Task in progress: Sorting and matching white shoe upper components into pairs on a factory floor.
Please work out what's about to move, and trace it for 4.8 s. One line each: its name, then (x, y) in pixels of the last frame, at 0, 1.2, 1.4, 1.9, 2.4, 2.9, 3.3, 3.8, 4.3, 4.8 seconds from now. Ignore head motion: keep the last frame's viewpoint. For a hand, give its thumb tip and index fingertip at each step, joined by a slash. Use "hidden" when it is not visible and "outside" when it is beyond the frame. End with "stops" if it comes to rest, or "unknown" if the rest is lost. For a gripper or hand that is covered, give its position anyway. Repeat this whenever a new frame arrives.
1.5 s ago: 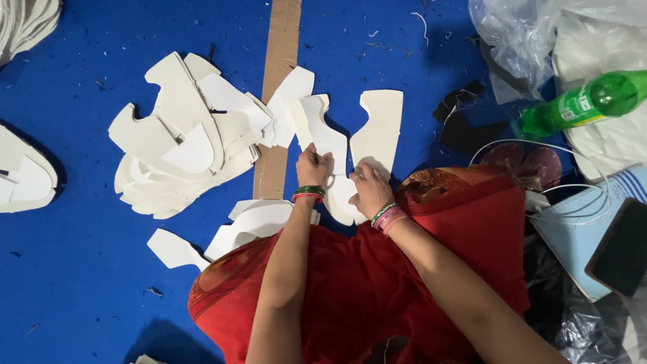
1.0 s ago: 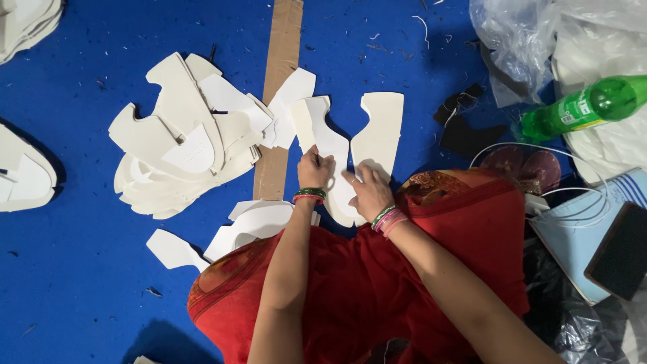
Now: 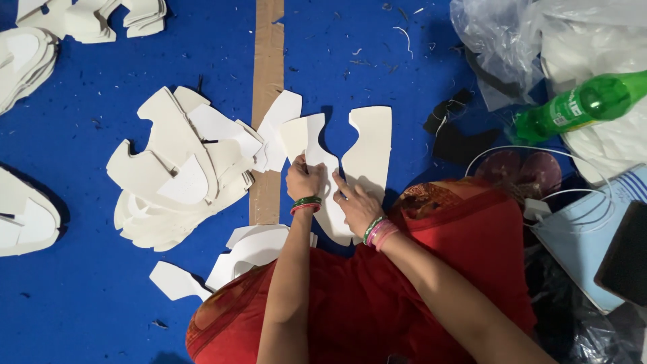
white side lining piece: (260, 244) (260, 244) (260, 244) (260, 244) (250, 201) (383, 160) (364, 157) (360, 155) stops
left hand: (321, 164)/(310, 157) (314, 144)/(314, 126) (294, 149)/(291, 132) (257, 223)/(252, 207) (247, 202)/(246, 200) (273, 206)/(274, 190) (334, 225)/(339, 202) (328, 224)/(337, 200) (331, 223)/(340, 200) (354, 219)/(349, 190)

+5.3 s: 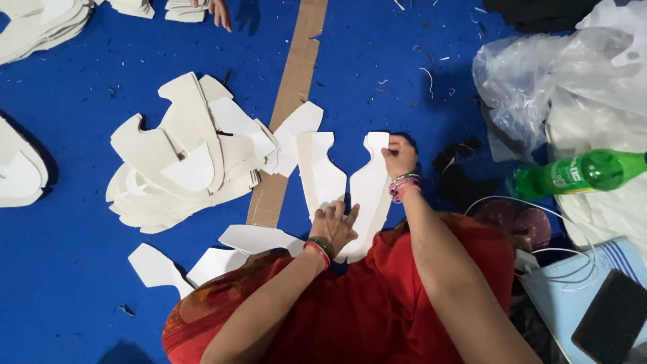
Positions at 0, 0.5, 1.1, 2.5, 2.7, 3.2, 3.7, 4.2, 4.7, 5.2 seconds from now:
cream U-shaped shoe upper: (185, 140) (185, 140) (185, 140) (339, 181) (341, 181) (346, 186) stops
white side lining piece: (241, 124) (241, 124) (241, 124) (241, 124) (241, 124) (241, 124) (244, 140) (180, 77) (316, 211) (313, 161)
left hand: (353, 232)/(356, 204) (355, 228)/(357, 199) (354, 230)/(356, 201) (349, 227)/(351, 205) (333, 210)/(330, 193) (283, 171)/(285, 161) (273, 138)/(272, 122) (203, 109)/(209, 100) (298, 188)/(298, 168) (311, 174)/(307, 167)
right hand: (383, 149)/(387, 140) (382, 147)/(388, 124) (375, 151)/(377, 135) (367, 166)/(368, 161) (362, 185)/(369, 168) (351, 198)/(356, 168) (330, 262)/(323, 211) (324, 255)/(323, 211) (334, 207)/(330, 187) (334, 221)/(334, 210)

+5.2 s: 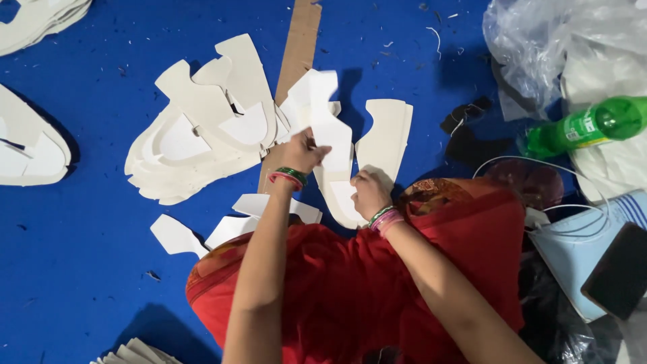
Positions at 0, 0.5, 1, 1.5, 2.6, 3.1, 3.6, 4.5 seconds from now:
white side lining piece: (330, 126) (332, 143) (332, 143) (334, 142) (339, 147) (340, 148) (343, 154) (334, 158)
left hand: (328, 148)/(324, 141) (332, 162)/(319, 161) (331, 162)/(318, 162) (334, 162)/(322, 159) (331, 130)/(320, 125) (324, 115)/(321, 111) (324, 125)/(328, 115) (246, 173)/(246, 168)
right hand: (353, 196)/(352, 185) (355, 196)/(354, 185) (356, 197)/(354, 186) (356, 196)/(353, 183) (359, 203)/(351, 185) (361, 202)/(352, 186) (360, 204)/(350, 186) (353, 211)/(350, 203)

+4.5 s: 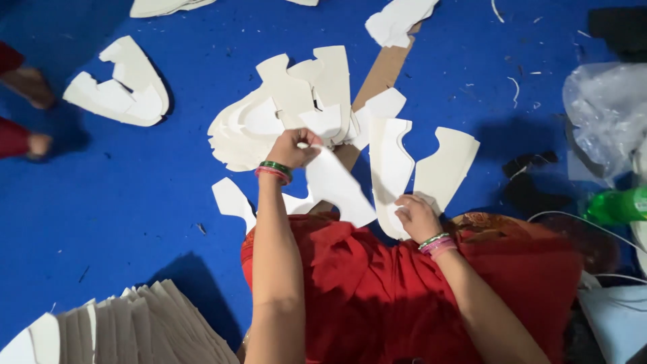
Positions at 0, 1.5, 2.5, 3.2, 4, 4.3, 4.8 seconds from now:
white side lining piece: (336, 184) (353, 184) stops
white side lining piece: (379, 109) (379, 109) (388, 91) (341, 103) (364, 166) (371, 165) (494, 143)
white side lining piece: hidden hidden hidden hidden hidden (282, 156) (302, 164)
left hand: (319, 149)/(319, 144) (308, 139)/(302, 118) (380, 88)/(374, 82) (313, 98)/(304, 90) (346, 176)/(349, 169) (252, 150)/(247, 136) (389, 207)/(395, 186)
right hand: (399, 210)/(399, 202) (389, 209)/(389, 189) (389, 222)/(378, 188) (389, 223)/(379, 188) (387, 157)/(372, 151) (396, 168)/(387, 156) (501, 154)/(493, 139)

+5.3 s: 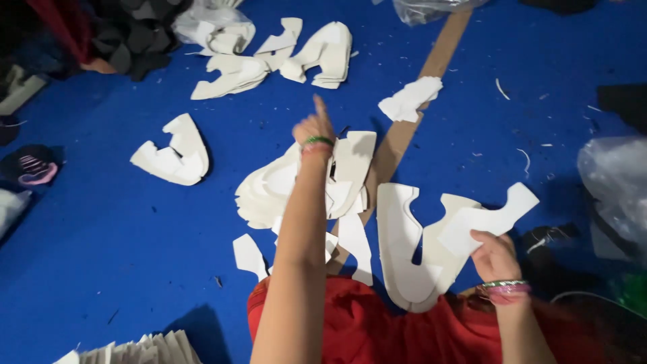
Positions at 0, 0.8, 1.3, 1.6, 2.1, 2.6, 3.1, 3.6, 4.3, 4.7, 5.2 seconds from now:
white side lining piece: (483, 221) (464, 224) (445, 223) (444, 220) (439, 221) (436, 228) (430, 225) (429, 232) (425, 240) (425, 240) hidden
cream U-shaped shoe upper: (344, 172) (344, 172) (344, 172) (344, 172) (344, 172) (344, 172) (344, 172) (344, 172) (344, 172) (326, 151) (430, 244)
left hand: (324, 126)/(313, 97) (393, 270)/(398, 255) (409, 292)/(420, 267) (408, 293)/(417, 272) (420, 279)/(427, 252) (417, 295)/(422, 258) (418, 293)/(418, 257) (414, 263)/(415, 251) (317, 189)/(294, 180) (316, 144)/(311, 136) (400, 246)/(384, 226)
right hand: (475, 232)/(477, 221) (460, 232)/(464, 216) (444, 232)/(446, 220) (445, 232)/(447, 219) (439, 232)/(443, 221) (444, 200)/(450, 189) (441, 195)/(446, 186) (435, 207)/(449, 190) (427, 278)/(443, 229) (423, 273)/(438, 228) (467, 242)/(463, 234)

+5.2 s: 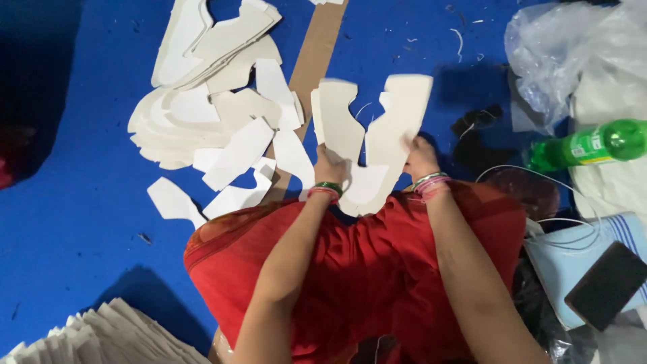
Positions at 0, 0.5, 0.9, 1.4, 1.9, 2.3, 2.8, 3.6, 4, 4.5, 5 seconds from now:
white side lining piece: (294, 160) (294, 160) (306, 159) (388, 149) (306, 120) (344, 133) (342, 133) (343, 132) (339, 130) (339, 144) (339, 141)
cream U-shaped shoe upper: (376, 150) (373, 158) (387, 135) stops
left hand: (346, 158)/(327, 141) (277, 152)/(268, 146) (296, 149)/(288, 146) (362, 160)/(360, 165) (325, 139)/(316, 131) (346, 155)/(336, 152) (345, 154)/(338, 149) (347, 141)/(332, 133) (338, 140)/(328, 131) (332, 116)/(317, 107) (327, 109)/(321, 103)
right hand: (410, 141)/(405, 134) (388, 160)/(412, 134) (375, 166)/(375, 151) (376, 158)/(369, 154) (361, 182)/(361, 168) (368, 187)/(361, 175) (371, 178)/(371, 169) (367, 191)/(356, 174) (363, 191)/(355, 174) (355, 185)/(355, 181) (356, 186)/(354, 182)

